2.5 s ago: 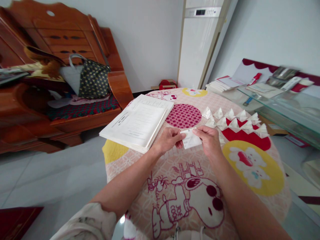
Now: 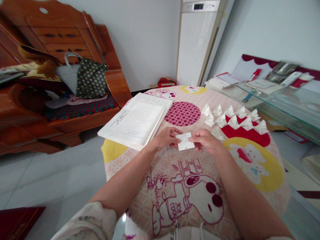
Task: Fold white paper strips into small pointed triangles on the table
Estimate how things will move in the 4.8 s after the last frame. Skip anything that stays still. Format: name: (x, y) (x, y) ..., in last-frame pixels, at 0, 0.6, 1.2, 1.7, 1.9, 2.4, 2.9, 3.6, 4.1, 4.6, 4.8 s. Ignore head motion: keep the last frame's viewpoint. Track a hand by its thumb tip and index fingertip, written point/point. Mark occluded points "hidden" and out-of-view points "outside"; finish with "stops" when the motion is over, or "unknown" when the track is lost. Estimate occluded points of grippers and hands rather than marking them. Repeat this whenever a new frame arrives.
white folded paper piece: (185, 141) (187, 145) (185, 145) (186, 145) (186, 145) (187, 147) stops
left hand: (182, 142)/(182, 136) (181, 143)/(186, 146) (181, 151)/(188, 148) (183, 147)/(185, 149) (182, 145)/(183, 149) (182, 144)/(182, 146) (183, 140)/(182, 142) stops
right hand: (188, 140)/(193, 144) (188, 141)/(193, 144) (190, 150)/(188, 151) (190, 145)/(191, 152) (191, 146)/(193, 153) (192, 145)/(195, 150) (193, 145)/(195, 149) (193, 144)/(194, 147) (192, 144)/(194, 147) (198, 145)/(196, 145) (196, 145)/(195, 147)

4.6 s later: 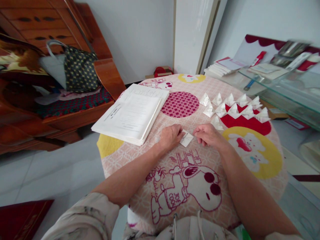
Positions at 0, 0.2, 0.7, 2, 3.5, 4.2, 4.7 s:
right hand: (197, 136)/(194, 136) (194, 137)/(193, 138) (193, 135)/(193, 139) (197, 135)/(195, 136) (187, 137)/(192, 141) (189, 135)/(188, 136) (189, 133)/(186, 131)

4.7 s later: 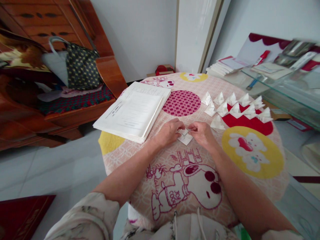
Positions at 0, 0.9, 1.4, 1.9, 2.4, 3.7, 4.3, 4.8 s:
white folded paper piece: (186, 137) (187, 138) (187, 138) (187, 138) (185, 132) (187, 130) (181, 139) (180, 140)
left hand: (178, 133)/(183, 132) (180, 137)/(186, 138) (181, 137)/(188, 138) (184, 133)/(185, 131) (186, 130)/(184, 128) (187, 128)/(184, 126) (184, 137)/(186, 135) (185, 138)/(184, 135)
right hand: (190, 132)/(187, 130) (194, 135)/(194, 136) (195, 134)/(194, 135) (191, 134)/(190, 134) (194, 125)/(193, 132) (193, 128)/(192, 131) (191, 140)/(193, 146) (190, 143)/(192, 147)

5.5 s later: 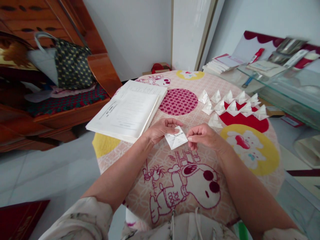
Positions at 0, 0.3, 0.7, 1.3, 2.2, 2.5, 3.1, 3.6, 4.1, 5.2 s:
white folded paper piece: (177, 138) (177, 134) (178, 132) (181, 134) (187, 126) (188, 126) (182, 131) (187, 128) (188, 130) (181, 130)
left hand: (181, 132)/(182, 125) (181, 127)/(179, 122) (181, 126)/(178, 121) (185, 131)/(182, 123) (177, 114)/(183, 123) (181, 121)/(180, 127) (185, 131)/(182, 133) (183, 127)/(181, 128) (183, 129)/(183, 131) (184, 126)/(182, 130)
right hand: (188, 139)/(189, 142) (183, 136)/(186, 138) (182, 132)/(183, 135) (183, 133)/(187, 137) (192, 124)/(193, 128) (193, 124)/(194, 127) (185, 130)/(188, 136) (190, 127)/(193, 133) (188, 128)/(188, 134) (188, 129)/(191, 133)

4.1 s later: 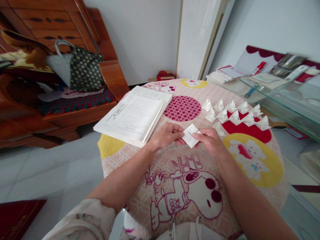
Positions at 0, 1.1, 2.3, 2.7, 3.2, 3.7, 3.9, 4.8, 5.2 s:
white folded paper piece: (191, 136) (185, 137) (191, 140) (187, 144) (186, 139) stops
left hand: (186, 135)/(186, 137) (187, 132)/(185, 136) (185, 141)/(185, 142) (181, 143)/(184, 144) (179, 139)/(179, 141) (179, 138)/(177, 142) (179, 138)/(175, 142) (178, 137)/(175, 141) (178, 137)/(180, 137)
right hand: (191, 134)/(191, 140) (192, 135)/(194, 139) (196, 134)/(193, 131) (192, 147)/(189, 148) (191, 142)/(196, 147) (192, 140)/(194, 144) stops

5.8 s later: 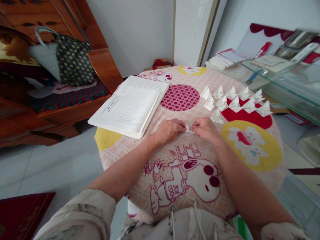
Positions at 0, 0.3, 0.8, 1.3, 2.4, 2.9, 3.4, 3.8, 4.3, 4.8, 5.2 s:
white folded paper piece: (188, 129) (187, 127) (187, 127) (184, 127) (188, 124) (187, 124) (189, 123) (187, 126) (183, 129) (183, 129) (183, 121)
left hand: (180, 130)/(186, 133) (178, 130)/(187, 132) (182, 129)/(186, 130) (182, 131)/(185, 123) (186, 126)/(182, 129) (184, 132)/(184, 134) (182, 130)/(179, 131) (185, 125)/(182, 129) (185, 124)/(179, 129) (185, 122)/(181, 127) (182, 117)/(176, 123)
right hand: (191, 129)/(193, 131) (189, 130)/(192, 131) (191, 128)/(191, 130) (187, 130)/(189, 130) (186, 128)/(191, 133) (185, 129)/(190, 134) (189, 127)/(194, 133) (187, 128)/(192, 134) (183, 131)/(187, 136) (184, 128)/(187, 135) (184, 126)/(186, 129)

